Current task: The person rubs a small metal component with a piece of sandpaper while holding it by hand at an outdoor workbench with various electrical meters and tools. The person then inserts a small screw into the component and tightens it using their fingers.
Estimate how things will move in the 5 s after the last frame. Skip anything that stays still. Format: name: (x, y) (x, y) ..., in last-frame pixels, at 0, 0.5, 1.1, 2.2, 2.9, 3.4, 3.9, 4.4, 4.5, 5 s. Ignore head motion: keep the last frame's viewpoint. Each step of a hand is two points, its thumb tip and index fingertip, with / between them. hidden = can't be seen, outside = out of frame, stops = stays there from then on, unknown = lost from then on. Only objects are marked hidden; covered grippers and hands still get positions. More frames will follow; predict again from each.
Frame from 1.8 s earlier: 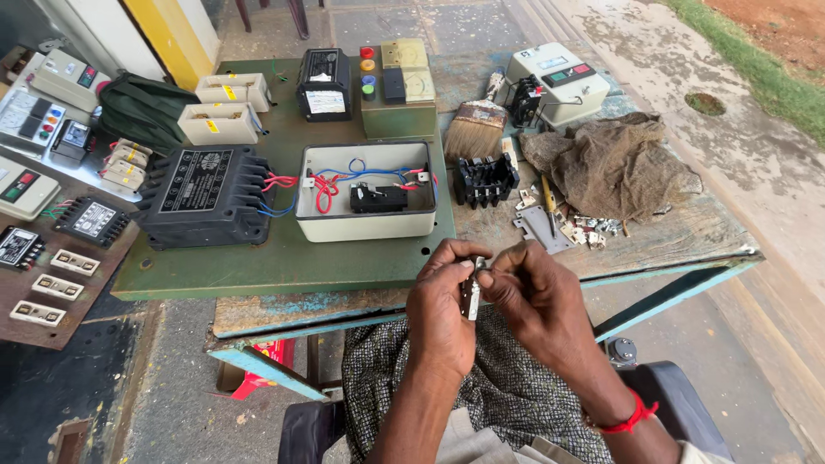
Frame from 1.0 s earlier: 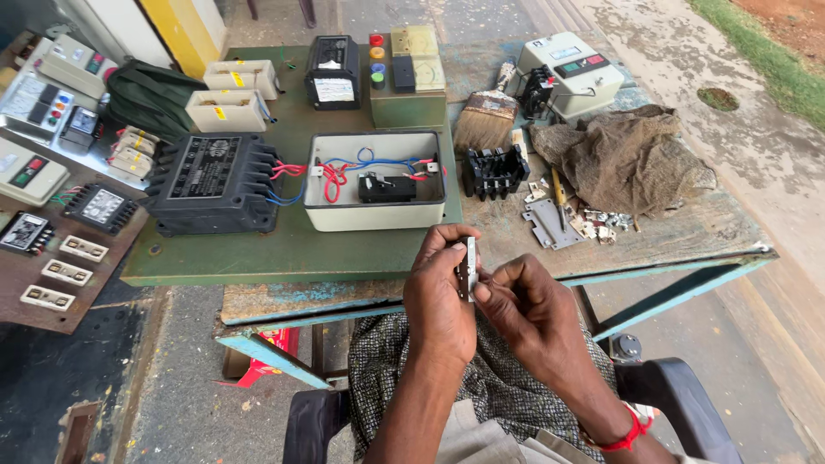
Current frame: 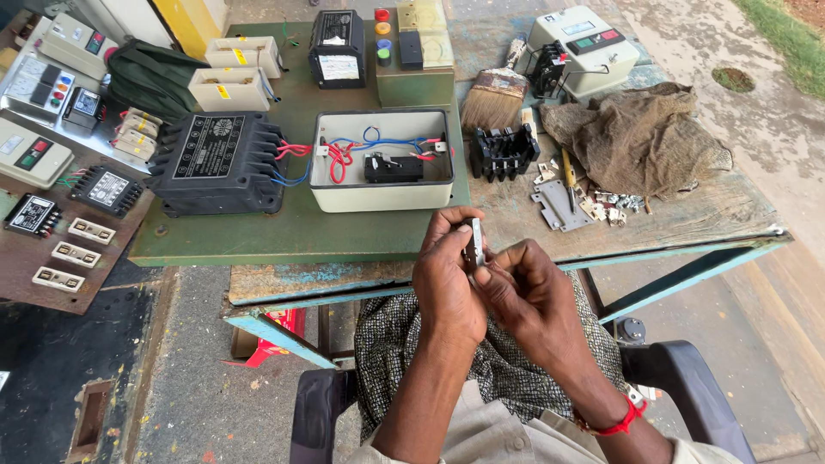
small metal component: (476, 245) (475, 244) (476, 244) (468, 242) (475, 259) (492, 267) (496, 275) (494, 283) (492, 278) (486, 273)
reddish-brown sandpaper piece: (489, 275) (491, 293) (493, 285) hidden (524, 277) (546, 271) (519, 291) (521, 305) (519, 310) (498, 293)
left hand: (464, 230)/(473, 217) (463, 230)/(474, 216) (461, 230)/(472, 216) (455, 224)/(466, 213) (465, 218)/(474, 218) (461, 226)/(500, 239) (476, 232)/(490, 269) (463, 223)/(477, 267) stops
right hand: (481, 272)/(493, 274) (488, 263)/(497, 273) (490, 257)/(494, 268) (478, 267)/(487, 272) (532, 252)/(529, 255) (560, 243)/(554, 244) (518, 256)/(516, 265) (527, 275)/(526, 282) (525, 281)/(526, 288) (505, 268)/(510, 275)

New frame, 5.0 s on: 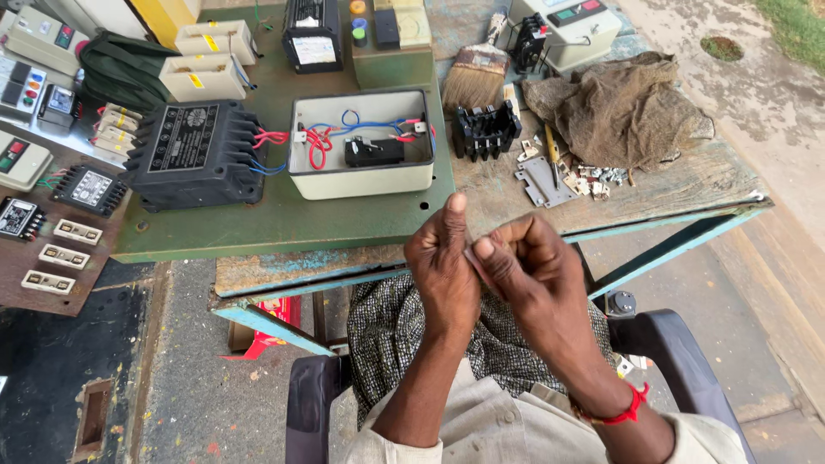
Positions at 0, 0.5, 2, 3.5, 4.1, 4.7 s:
small metal component: (469, 253) hidden hidden hidden (477, 261) (450, 267)
reddish-brown sandpaper piece: (482, 272) (478, 269) (472, 271) (472, 264) (503, 239) (488, 278)
left hand: (456, 203)/(461, 254) (454, 204)/(460, 250) (436, 195)/(446, 242) (438, 191)/(448, 239) (455, 193)/(468, 244) (428, 207)/(457, 238)
right hand: (487, 246)/(493, 253) (481, 245)/(488, 253) (472, 245)/(480, 250) (473, 241)/(482, 250) (513, 212)/(516, 221) (492, 255)/(490, 262)

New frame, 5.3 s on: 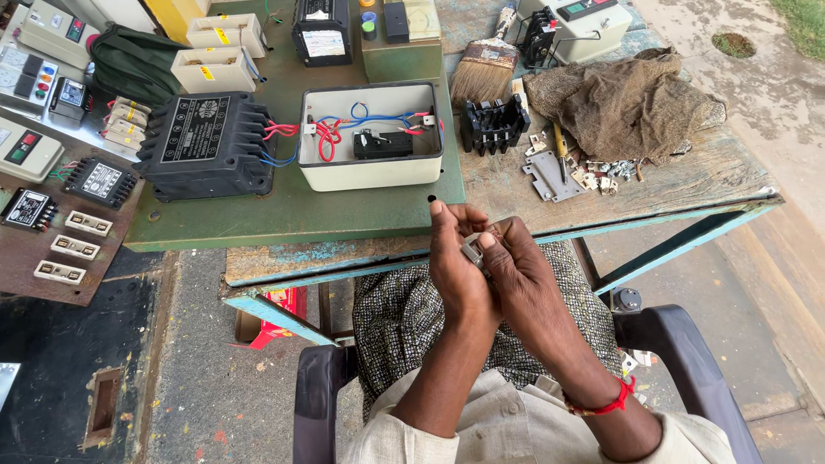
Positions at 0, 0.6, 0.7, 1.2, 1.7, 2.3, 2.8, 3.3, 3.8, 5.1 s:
small metal component: (473, 251) (517, 264) (508, 235) (505, 238) (504, 235) (483, 246) (480, 249) (481, 240) (481, 235) (470, 241)
reddish-brown sandpaper piece: hidden hidden hidden (539, 231) (529, 212) (488, 258) hidden hidden hidden hidden
left hand: (429, 213)/(473, 220) (503, 224)/(529, 214) (538, 231)/(540, 216) (516, 220)/(506, 219) (533, 228)/(512, 239) (467, 200)/(476, 244) (460, 201)/(465, 246) (461, 204)/(471, 246) (461, 204)/(470, 246) (448, 198)/(456, 241)
right hand: (484, 239)/(481, 254) (524, 219)/(500, 213) (516, 228)/(500, 220) (554, 200)/(531, 218) (547, 193)/(534, 214) (496, 236)/(500, 246) (494, 238)/(507, 252) (497, 221)/(509, 235) (493, 212)/(504, 227) (485, 239)/(495, 251)

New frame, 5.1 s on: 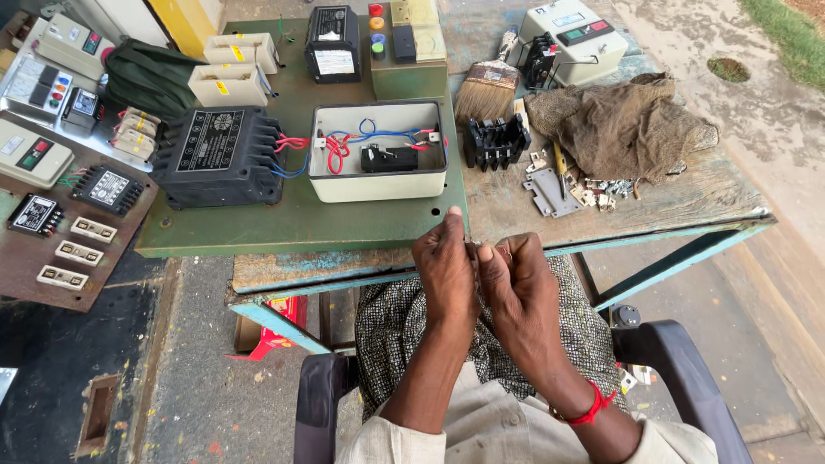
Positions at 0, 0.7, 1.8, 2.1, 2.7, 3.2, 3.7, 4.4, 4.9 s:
small metal component: (470, 251) (479, 246) (486, 259) (488, 263) (494, 252) (498, 229) (475, 223) (488, 225) (480, 226)
reddish-brown sandpaper piece: hidden hidden hidden (519, 241) (507, 294) (504, 279) (501, 263) (498, 271) (496, 278)
left hand: (450, 209)/(456, 251) (461, 212)/(470, 250) (459, 211)/(467, 252) (467, 209)/(477, 254) (488, 208)/(481, 235) (468, 212)/(495, 214) (453, 202)/(476, 218) (467, 205)/(493, 223) (457, 201)/(483, 220)
right hand: (485, 249)/(494, 262) (493, 224)/(499, 240) (490, 237)/(499, 254) (531, 210)/(530, 227) (502, 266)/(494, 260) (503, 265)/(511, 245) (509, 260)/(512, 251) (503, 245)/(507, 248) (496, 250)/(497, 260)

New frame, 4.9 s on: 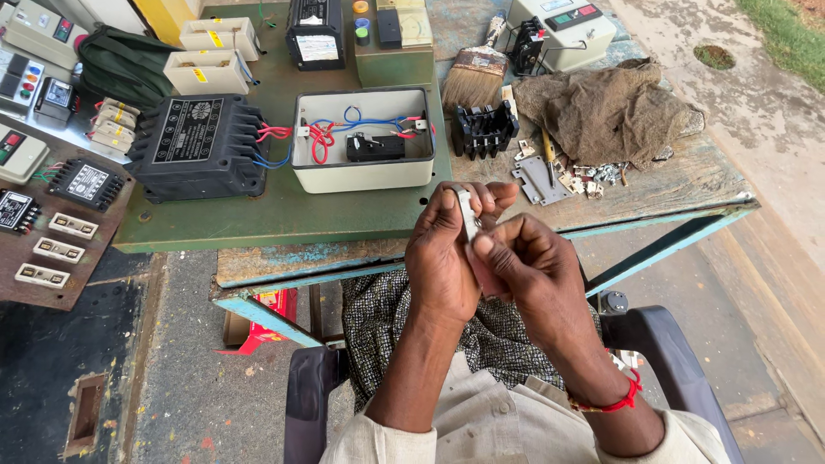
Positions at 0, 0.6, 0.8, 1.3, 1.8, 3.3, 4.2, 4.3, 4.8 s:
small metal component: (468, 218) (476, 215) (477, 218) (478, 219) (474, 217) (484, 214) (491, 247) (501, 251) (495, 254)
left hand: (445, 192)/(470, 212) (455, 199)/(480, 217) (457, 198)/(480, 215) (457, 196)/(480, 214) (452, 194)/(477, 209) (466, 205)/(487, 216) (484, 205)/(504, 223) (495, 217)/(513, 224) (491, 218)/(508, 226)
right hand: (485, 242)/(486, 252) (491, 235)/(491, 244) (490, 239)/(493, 252) (486, 249)/(493, 257) (486, 247)/(489, 254) (493, 237)/(496, 249) (508, 227)/(519, 229) (513, 212)/(525, 215) (507, 220)/(521, 223)

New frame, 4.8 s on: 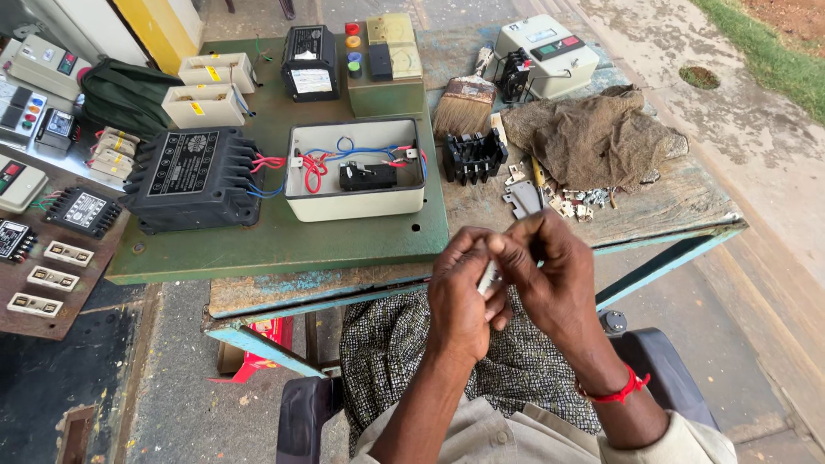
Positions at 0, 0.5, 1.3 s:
small metal component: (487, 276) (485, 270) (471, 262)
left hand: (482, 240)/(498, 247) (477, 235)/(493, 242) (455, 232)/(479, 243)
right hand: (497, 242)/(511, 244) (497, 245)/(513, 252) (532, 211)/(543, 220)

